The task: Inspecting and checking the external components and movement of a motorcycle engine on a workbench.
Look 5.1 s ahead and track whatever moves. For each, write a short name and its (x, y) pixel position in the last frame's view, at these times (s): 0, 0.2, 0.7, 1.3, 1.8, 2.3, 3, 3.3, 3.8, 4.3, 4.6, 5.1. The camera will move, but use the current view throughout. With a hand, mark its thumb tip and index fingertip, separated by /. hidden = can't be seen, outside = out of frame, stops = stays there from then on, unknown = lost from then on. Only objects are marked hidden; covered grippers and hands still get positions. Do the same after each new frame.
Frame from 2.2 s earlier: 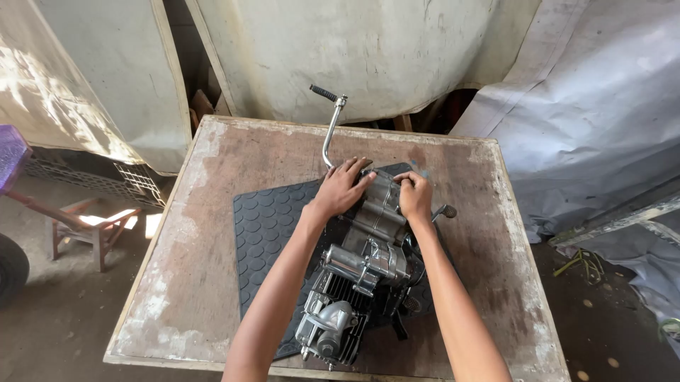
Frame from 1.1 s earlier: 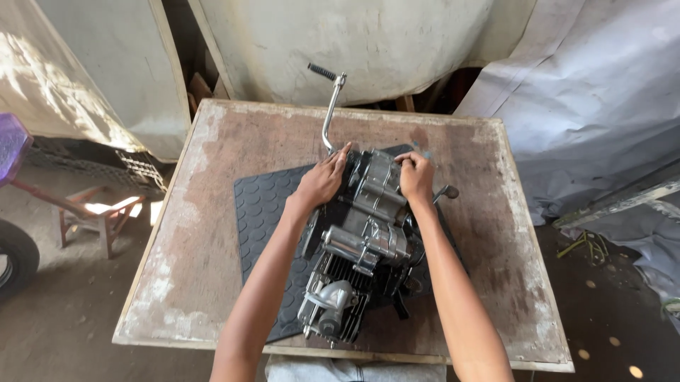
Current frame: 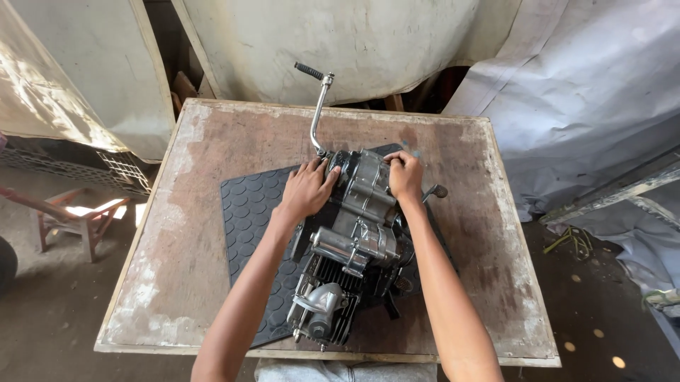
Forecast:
olive green folded cloth: (317, 170) (315, 178) (311, 199) (315, 181) (307, 199) (320, 175) (312, 189) (336, 155) (313, 191) (320, 174) (321, 173) (312, 185)
left hand: (338, 171)/(329, 162) (334, 181)/(324, 171) (320, 222)/(320, 194) (345, 182)/(322, 190) (314, 224)/(316, 195) (348, 169)/(323, 187) (307, 211)/(322, 191) (348, 162)/(353, 146) (319, 217)/(328, 192) (328, 184)/(327, 172) (340, 171)/(321, 192) (305, 188)/(315, 184)

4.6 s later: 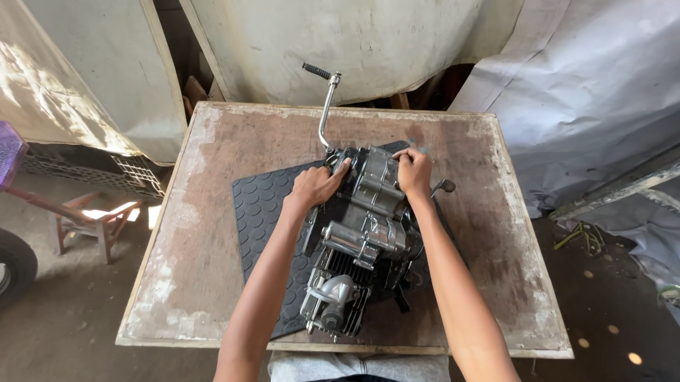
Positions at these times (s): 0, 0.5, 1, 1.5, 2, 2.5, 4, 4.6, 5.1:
olive green folded cloth: (329, 167) (321, 178) (305, 189) (312, 188) (325, 171) hidden (313, 177) (305, 174) (292, 158)
left hand: (348, 164)/(330, 186) (314, 180)/(324, 176) (313, 177)/(309, 184) (303, 165)/(306, 166) (347, 167)/(322, 153) (351, 158)/(322, 168) (324, 170)/(298, 158) (324, 172)/(292, 166) (309, 160)/(291, 158)

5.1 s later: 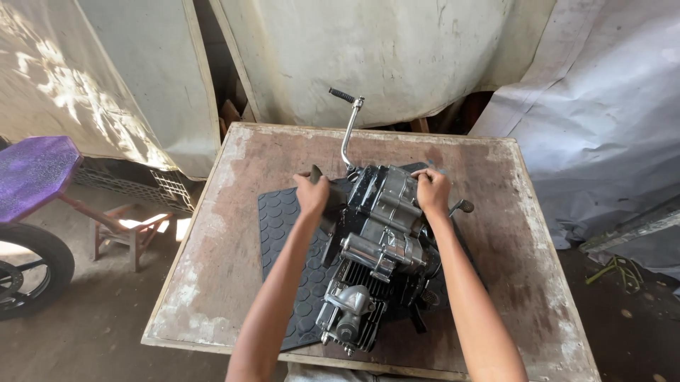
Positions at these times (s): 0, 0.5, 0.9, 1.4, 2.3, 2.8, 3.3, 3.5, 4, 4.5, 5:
olive green folded cloth: (316, 175) (404, 189) (414, 192) (409, 176) (432, 182) (423, 173) (402, 158) (402, 159) stops
left hand: (332, 177)/(315, 175) (387, 165)/(374, 124) (350, 173)/(348, 176) (345, 181)/(350, 183) (348, 178)/(354, 179) (347, 182)/(353, 180) (343, 188)/(350, 182) (344, 191)/(351, 181) (340, 213)/(347, 188) (337, 231)/(345, 206) (341, 229)/(350, 207)
right hand: (422, 180)/(410, 177) (425, 176)/(413, 168) (441, 180)/(436, 170) (380, 170)/(401, 163) (389, 172)/(402, 163) (403, 171)/(408, 168) (398, 155)/(398, 159) (397, 154)/(400, 156) (393, 168)/(395, 167) (389, 169)/(400, 170) (395, 169)/(404, 171)

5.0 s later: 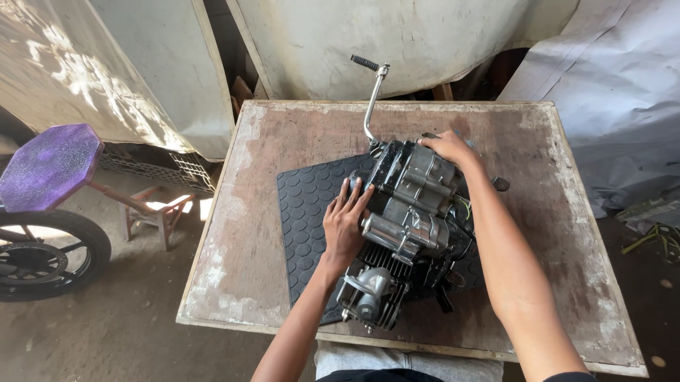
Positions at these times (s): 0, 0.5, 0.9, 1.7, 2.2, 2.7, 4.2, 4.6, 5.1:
motorcycle engine with kick-start lever: (405, 226) (400, 212) (403, 218) (397, 218) (392, 215) (390, 202) stops
black rubber mat: (379, 228) (384, 224) (395, 229) (388, 228) stops
olive green folded cloth: (430, 137) (477, 162) (475, 145) (465, 145) (474, 163) (482, 173) (455, 159) (451, 159) (447, 159)
left hand: (364, 209)/(374, 186) (368, 165)/(370, 145) (333, 194)/(343, 190) (313, 191)/(314, 186) (299, 172)/(305, 171) (310, 139)/(324, 141) (326, 159)/(329, 158) (325, 159)/(330, 160) (324, 159)/(332, 164)
right hand: (419, 144)/(428, 145) (471, 166)/(480, 170) (467, 147)/(469, 149) (457, 149)/(459, 155) (468, 161)/(467, 170) (474, 174)/(476, 189) (412, 144)/(424, 140) (411, 140)/(427, 151) (416, 150)/(422, 151)

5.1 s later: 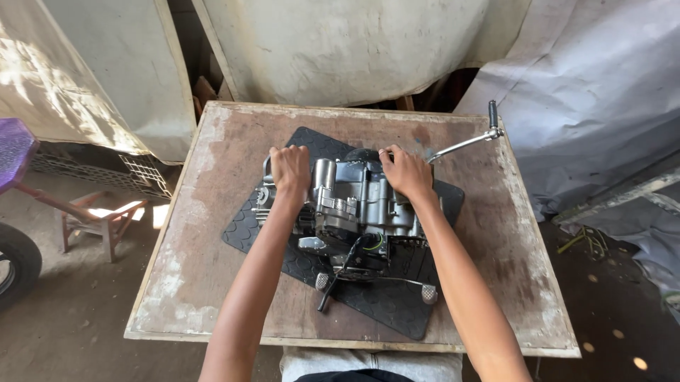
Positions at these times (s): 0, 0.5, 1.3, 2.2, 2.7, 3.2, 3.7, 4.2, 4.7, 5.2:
olive green folded cloth: (409, 162) (410, 185) (406, 174) (414, 171) (405, 184) (415, 196) (417, 166) (425, 193) (417, 172) (420, 173)
right hand: (380, 153)/(386, 155) (380, 186)/(392, 162) (375, 143)/(386, 143) (377, 157)/(397, 133) (382, 141)/(397, 138) (398, 198)/(403, 175) (388, 132)/(400, 131) (412, 180)/(406, 169) (377, 193)/(387, 171) (370, 169)/(376, 157)

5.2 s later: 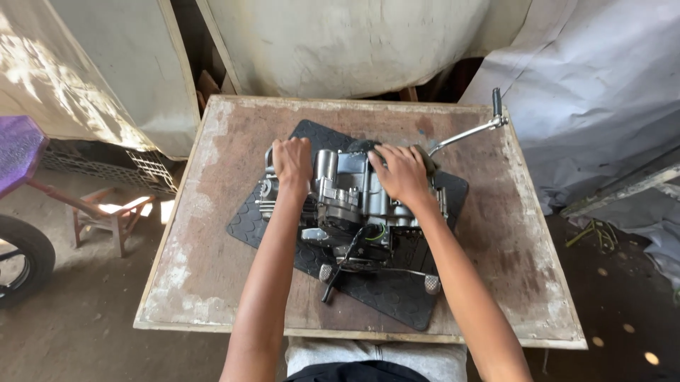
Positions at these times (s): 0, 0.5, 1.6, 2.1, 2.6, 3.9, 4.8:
olive green folded cloth: (419, 162) (419, 202) (414, 210) (400, 151) (410, 159) (410, 165) (411, 147)
left hand: (294, 156)/(300, 160) (295, 157)/(300, 160) (304, 147)/(307, 149) (341, 149)/(338, 159) (346, 151)/(340, 158) (345, 151)/(341, 152) (343, 147)/(340, 152)
right hand: (368, 159)/(375, 148) (383, 225)/(403, 195) (390, 237)/(405, 202) (371, 139)/(387, 130) (385, 165)/(396, 148) (382, 163)/(387, 150) (376, 159)/(392, 140)

